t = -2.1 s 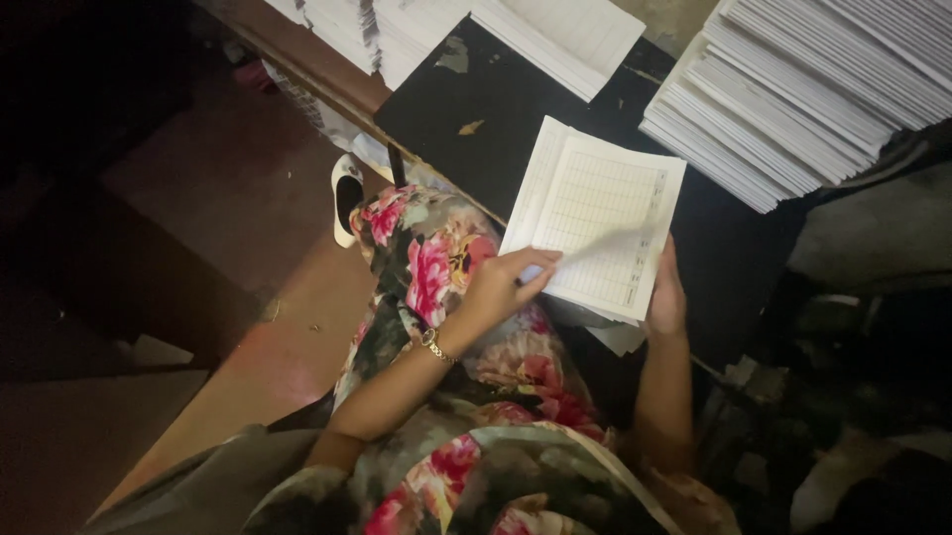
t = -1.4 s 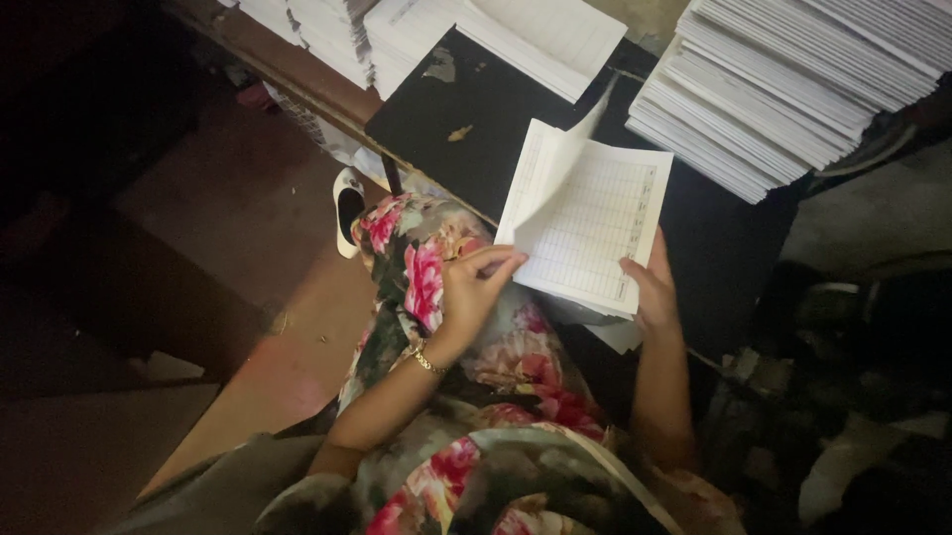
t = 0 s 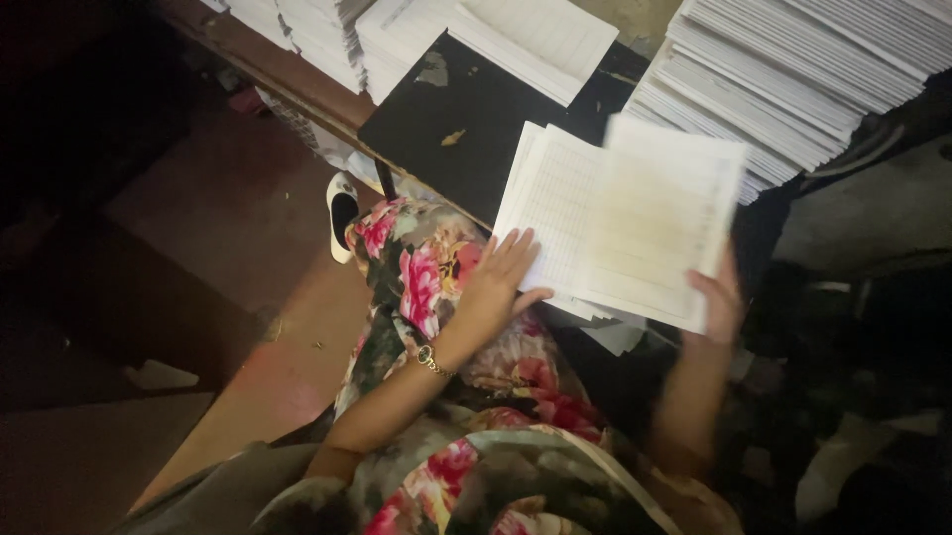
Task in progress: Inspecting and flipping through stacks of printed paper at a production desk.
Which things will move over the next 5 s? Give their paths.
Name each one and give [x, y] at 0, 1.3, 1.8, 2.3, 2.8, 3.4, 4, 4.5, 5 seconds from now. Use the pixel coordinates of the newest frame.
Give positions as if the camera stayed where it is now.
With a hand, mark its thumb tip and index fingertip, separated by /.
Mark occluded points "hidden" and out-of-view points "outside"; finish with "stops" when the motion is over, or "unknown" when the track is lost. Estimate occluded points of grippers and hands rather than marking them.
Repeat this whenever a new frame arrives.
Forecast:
bundle of printed paper sheets: [663, 223] [644, 229] [597, 236] [588, 233] [589, 232] [639, 234] [593, 231] stops
left hand: [554, 302]/[542, 249] [523, 270]/[545, 243] [561, 311]/[535, 229] [552, 299]/[552, 286] [546, 290]/[543, 282] [522, 278]/[530, 279] [558, 326]/[558, 255] [551, 305]/[555, 282] [546, 286]/[547, 256]
right hand: [685, 270]/[721, 221] [671, 270]/[701, 228] [619, 269]/[652, 227] [643, 253]/[645, 224] [635, 259]/[651, 226] [663, 274]/[695, 227] [613, 265]/[649, 224] [650, 251]/[647, 216] [616, 273]/[650, 227]

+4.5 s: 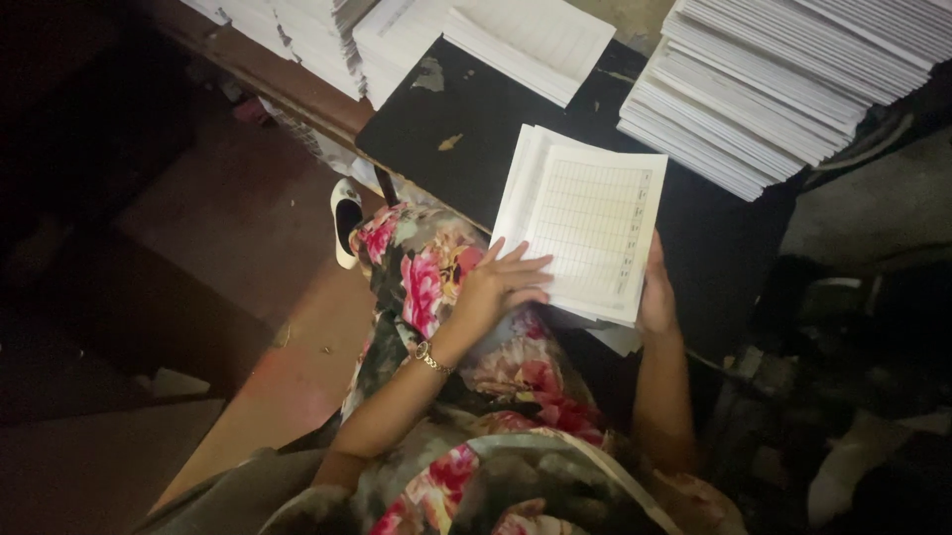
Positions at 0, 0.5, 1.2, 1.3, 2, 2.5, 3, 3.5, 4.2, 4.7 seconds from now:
bundle of printed paper sheets: [591, 232] [591, 233] [685, 228] [630, 230] [589, 232] [589, 232] [637, 235] [598, 233] [589, 232] [590, 228]
left hand: [550, 307]/[554, 283] [545, 288]/[545, 257] [553, 327]/[554, 255] [564, 336]/[545, 240] [536, 285]/[538, 277] [540, 288]/[542, 286] [509, 280]/[521, 262] [565, 345]/[531, 226] [550, 293]/[556, 286] [533, 293]/[541, 251]
right hand: [651, 250]/[647, 214] [617, 273]/[650, 225] [701, 284]/[734, 229] [661, 275]/[691, 225] [653, 247]/[648, 215] [619, 271]/[651, 229] [658, 274]/[698, 229] [625, 267]/[660, 225] [630, 256]/[647, 218] [612, 273]/[646, 219]

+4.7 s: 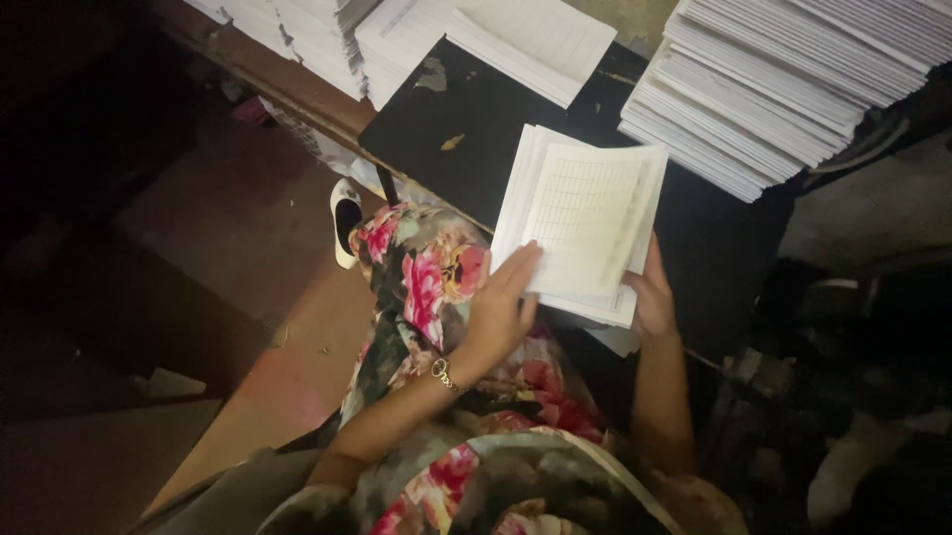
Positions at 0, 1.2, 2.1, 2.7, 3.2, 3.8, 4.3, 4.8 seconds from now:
bundle of printed paper sheets: [589, 230] [590, 234] [589, 236] [590, 235] [592, 234] [633, 234] [602, 234] [589, 236]
left hand: [533, 295]/[541, 253] [547, 313]/[547, 277] [543, 290]/[551, 280] [536, 280]/[533, 259] [542, 280]/[524, 269] [519, 280]/[535, 250] [551, 324]/[525, 233] [548, 303]/[543, 284]
right hand: [611, 275]/[645, 222] [633, 256]/[650, 221] [668, 251]/[644, 213] [672, 249]/[651, 216] [672, 249]/[650, 216] [661, 278]/[695, 223] [628, 271]/[661, 222] [635, 252]/[649, 222]

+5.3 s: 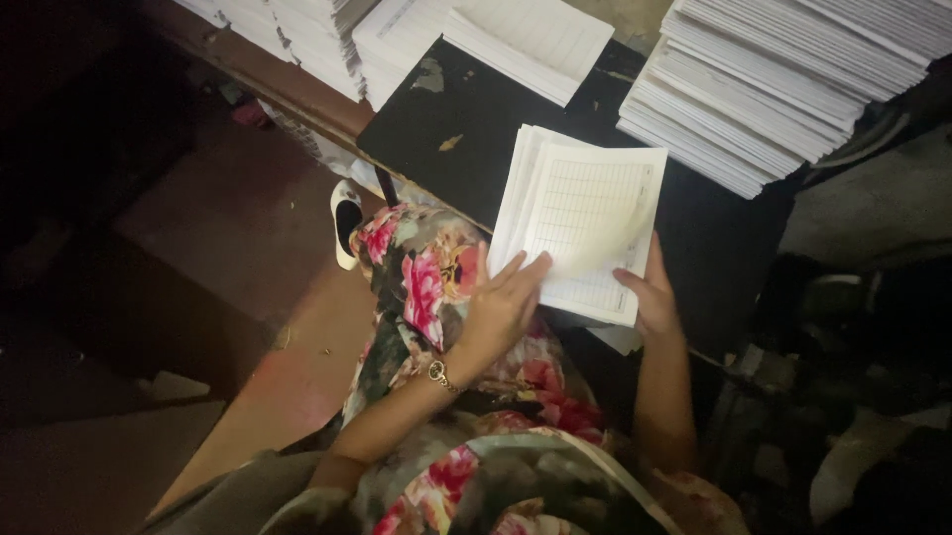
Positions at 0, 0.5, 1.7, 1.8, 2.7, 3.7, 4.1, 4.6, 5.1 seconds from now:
bundle of printed paper sheets: [589, 233] [725, 229] [589, 232] [588, 231] [589, 234] [587, 233] [589, 234] [589, 234] [611, 237]
left hand: [535, 287]/[550, 264] [554, 303]/[551, 266] [545, 301]/[542, 271] [530, 287]/[547, 254] [556, 326]/[549, 266] [540, 288]/[544, 279] [544, 291]/[543, 290] [544, 290]/[529, 289] [525, 282]/[540, 249]
right hand: [614, 277]/[652, 232] [728, 285]/[777, 234] [617, 271]/[649, 227] [614, 270]/[647, 226] [604, 266]/[644, 216] [652, 249]/[646, 221] [619, 269]/[648, 223] [621, 265]/[647, 224] [635, 275]/[670, 222]

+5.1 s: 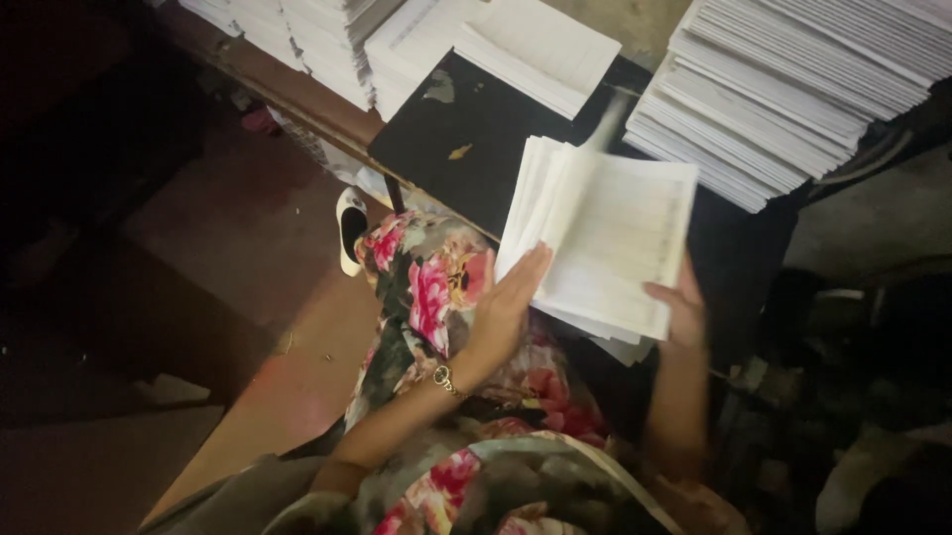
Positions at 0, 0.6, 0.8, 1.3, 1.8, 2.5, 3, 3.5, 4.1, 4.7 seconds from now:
bundle of printed paper sheets: [617, 245] [594, 244] [598, 242] [598, 241] [688, 243] [601, 243] [602, 242] [618, 244] [614, 243] [608, 244]
left hand: [532, 288]/[547, 256] [565, 342]/[551, 252] [558, 323]/[557, 285] [547, 295]/[552, 287] [530, 288]/[554, 257] [561, 326]/[557, 281] [551, 296]/[547, 292] [533, 291]/[547, 259] [568, 351]/[547, 257] [555, 310]/[549, 290]
right hand: [640, 284]/[675, 232] [613, 283]/[645, 228] [615, 282]/[650, 229] [635, 268]/[654, 230] [702, 298]/[727, 243] [615, 282]/[654, 231] [667, 259]/[651, 222] [643, 287]/[673, 239] [634, 282]/[668, 233] [628, 276]/[660, 229]

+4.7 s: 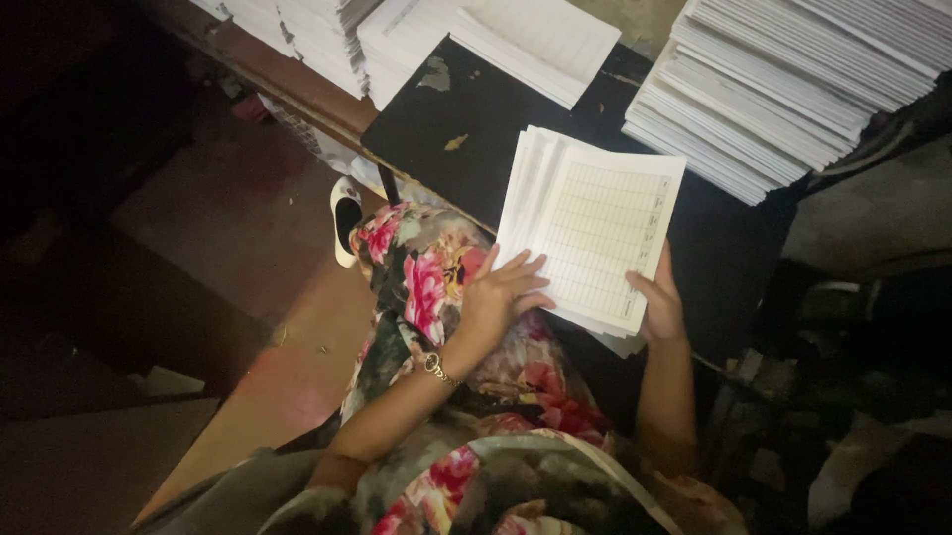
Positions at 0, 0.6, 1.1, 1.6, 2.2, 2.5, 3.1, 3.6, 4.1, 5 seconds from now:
bundle of printed paper sheets: [608, 239] [615, 237] [685, 230] [605, 240] [601, 240] [602, 240] [603, 240] [605, 237] [635, 236] [601, 241]
left hand: [554, 307]/[548, 286] [526, 283]/[547, 258] [535, 310]/[549, 265] [561, 318]/[557, 285] [548, 291]/[548, 287] [549, 291]/[549, 288] [554, 293]/[536, 280] [568, 298]/[552, 292] [534, 289]/[558, 269] [558, 324]/[555, 291]
right hand: [628, 272]/[661, 224] [638, 277]/[670, 235] [702, 280]/[734, 238] [627, 271]/[659, 226] [659, 261]/[659, 227] [668, 255]/[659, 216] [673, 257]/[653, 217] [682, 261]/[655, 221] [667, 286]/[699, 245] [619, 281]/[658, 230]

